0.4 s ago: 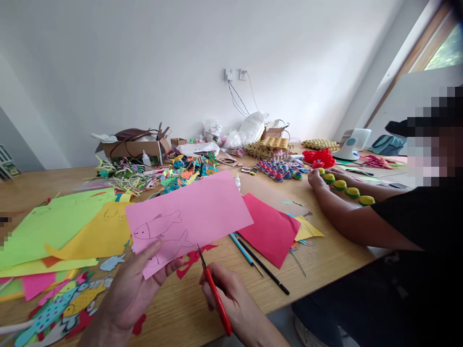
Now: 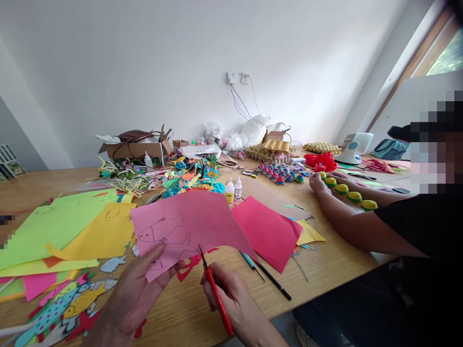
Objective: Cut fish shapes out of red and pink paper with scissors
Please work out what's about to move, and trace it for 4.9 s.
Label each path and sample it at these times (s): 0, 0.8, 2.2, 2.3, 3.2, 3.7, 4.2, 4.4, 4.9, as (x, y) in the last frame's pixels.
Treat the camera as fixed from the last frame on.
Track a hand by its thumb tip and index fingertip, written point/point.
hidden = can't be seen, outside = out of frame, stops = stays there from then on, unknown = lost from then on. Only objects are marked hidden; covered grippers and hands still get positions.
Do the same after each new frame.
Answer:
red-handled scissors: (213, 288) (215, 289) (222, 293) (222, 294) (223, 299) (222, 299) (222, 298) stops
pink paper with fish drawings: (184, 227) (182, 238) (199, 245) (199, 245) (186, 258) (187, 264) (187, 270) (187, 273) (187, 274)
left hand: (171, 244)/(167, 237) (177, 250)/(176, 235) (188, 267)/(188, 243) (188, 265)/(187, 242) (186, 276)/(195, 269) (188, 279)/(199, 276) (190, 284)/(200, 291) stops
right hand: (205, 284)/(207, 296) (206, 279)/(207, 300) (212, 278)/(209, 303) (212, 279)/(210, 305) (212, 281)/(206, 309) (213, 284)/(203, 312) (212, 281)/(201, 309) (211, 280)/(203, 306) (211, 280)/(204, 305)

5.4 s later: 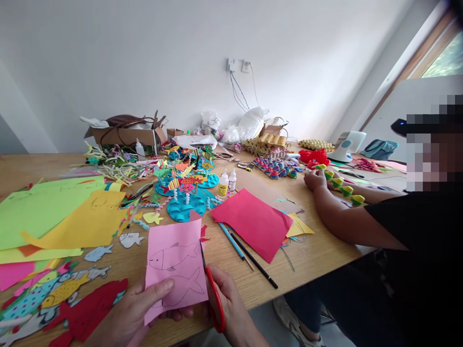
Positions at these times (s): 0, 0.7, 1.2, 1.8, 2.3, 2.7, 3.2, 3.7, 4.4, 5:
red-handled scissors: (211, 285) (216, 294) (231, 236) (226, 243) (236, 249) (212, 301) (209, 301) stops
pink paper with fish drawings: (175, 266) (168, 256) (162, 255) (155, 234) (157, 231) (162, 232) (166, 238) (167, 239) (171, 243) (174, 246)
blank pink paper offcut: hidden hidden (203, 258) (188, 285) (180, 295) stops
left hand: (179, 279)/(189, 284) (167, 268)/(177, 268) (152, 263)/(155, 267) (162, 252)/(166, 247) (165, 240)/(173, 237) (166, 242)/(172, 237) (175, 247)/(179, 234) (178, 249)/(181, 235) (178, 253)/(186, 243) (181, 256)/(191, 243)
right hand: (202, 269)/(193, 299) (208, 281)/(208, 307) (214, 241)/(219, 235) (208, 246)/(215, 245) (223, 246)/(228, 252) (196, 292)/(204, 326) (204, 285)/(195, 319) (203, 281)/(188, 315) (207, 281)/(192, 308) (209, 277)/(192, 309)

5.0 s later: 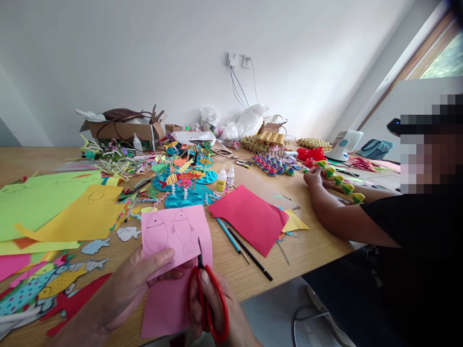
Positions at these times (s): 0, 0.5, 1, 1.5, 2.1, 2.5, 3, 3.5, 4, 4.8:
red-handled scissors: (205, 288) (206, 285) (207, 284) (211, 283) (211, 272) (210, 264) (209, 255) (210, 245) (209, 241) (160, 269)
pink paper with fish drawings: (171, 239) (173, 241) (174, 244) (177, 248) (179, 248) (180, 247) (181, 244) (182, 242) (181, 240) (145, 214)
left hand: (179, 248)/(188, 237) (179, 252)/(189, 240) (178, 257)/(186, 245) (181, 261)/(187, 259) (185, 257)/(196, 253) (185, 258)/(196, 253) (188, 256)/(197, 260) (187, 251)/(195, 253) (187, 247)/(192, 252) (158, 223)/(159, 222)
right hand: (206, 268)/(189, 299) (204, 266)/(192, 295) (204, 267)/(194, 299) (205, 267)/(198, 300) (204, 258)/(197, 285) (204, 250)/(200, 279) (202, 242)/(200, 270) (203, 232)/(199, 261) (203, 230)/(200, 255) (169, 272)/(169, 271)

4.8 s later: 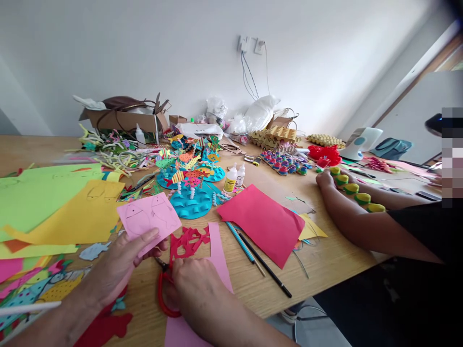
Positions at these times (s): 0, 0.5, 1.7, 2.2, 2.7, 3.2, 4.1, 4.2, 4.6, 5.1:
red-handled scissors: (166, 282) (170, 279) (170, 279) (170, 279) (170, 279) (159, 281) (219, 245) (213, 242) (217, 250) (193, 300)
pink paper with fish drawings: (149, 221) (155, 230) (153, 232) (153, 233) (154, 232) (145, 226) (176, 238) (176, 236) (165, 223) (164, 226)
blank pink paper offcut: (194, 313) (198, 306) (268, 215) (259, 193) (256, 222) stops
left hand: (164, 232)/(165, 230) (167, 240)/(169, 243) (168, 243)/(167, 247) (168, 244)/(165, 246) (167, 244)/(165, 248) (158, 243)/(153, 261) (181, 252)/(180, 259) (180, 251)/(179, 258) (169, 241)/(161, 256) (169, 244)/(171, 255)
right hand: (176, 285)/(176, 283) (214, 322)/(201, 299) (295, 222)/(281, 212) (282, 211)/(270, 203) (278, 252)/(258, 228) (171, 287)/(167, 282) (198, 253)/(207, 246) (191, 251)/(203, 246) (199, 246)/(205, 252) (181, 291)/(192, 311)

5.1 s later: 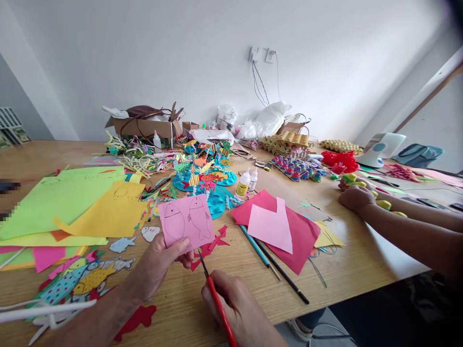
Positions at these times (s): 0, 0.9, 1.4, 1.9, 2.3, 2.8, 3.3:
red-handled scissors: (215, 294) (211, 285) stops
pink paper with fish drawings: (187, 224) (191, 227) (192, 230) (196, 235) (197, 240) (198, 246) (198, 249)
left hand: (192, 240)/(193, 251) (196, 244)/(198, 255) (194, 239)/(196, 251) (195, 245)/(198, 257) (200, 247)/(201, 257) (200, 243)/(204, 250) (200, 245)/(206, 253)
right hand: (203, 285)/(214, 305) (200, 275)/(207, 301) (200, 273)/(205, 301) (200, 273)/(204, 299) (201, 271)/(199, 296) (201, 271)/(206, 297) (203, 269)/(205, 297)

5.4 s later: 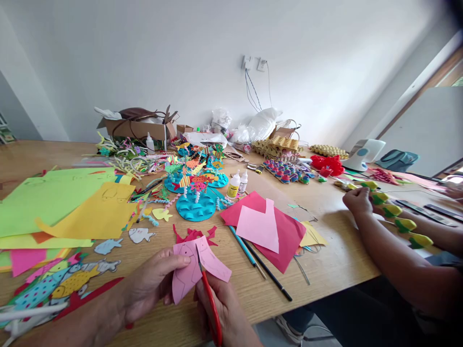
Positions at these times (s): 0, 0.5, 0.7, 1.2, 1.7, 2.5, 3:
red-handled scissors: (208, 291) (213, 287) (214, 286) (217, 282) (219, 285) (229, 285) (264, 273)
pink paper with fish drawings: (187, 270) (186, 282) (187, 283) (195, 276) (198, 277) (210, 279) (232, 260)
left hand: (196, 257)/(194, 265) (196, 259)/(199, 264) (198, 260)/(200, 264) (200, 259)/(209, 256) (203, 254)/(204, 258) (218, 256)/(220, 261) (241, 246)/(239, 250)
right hand: (197, 275)/(192, 302) (203, 274)/(190, 307) (205, 275)/(197, 308) (208, 274)/(203, 305) (214, 274)/(206, 308) (224, 264)/(216, 313) (257, 254)/(248, 274)

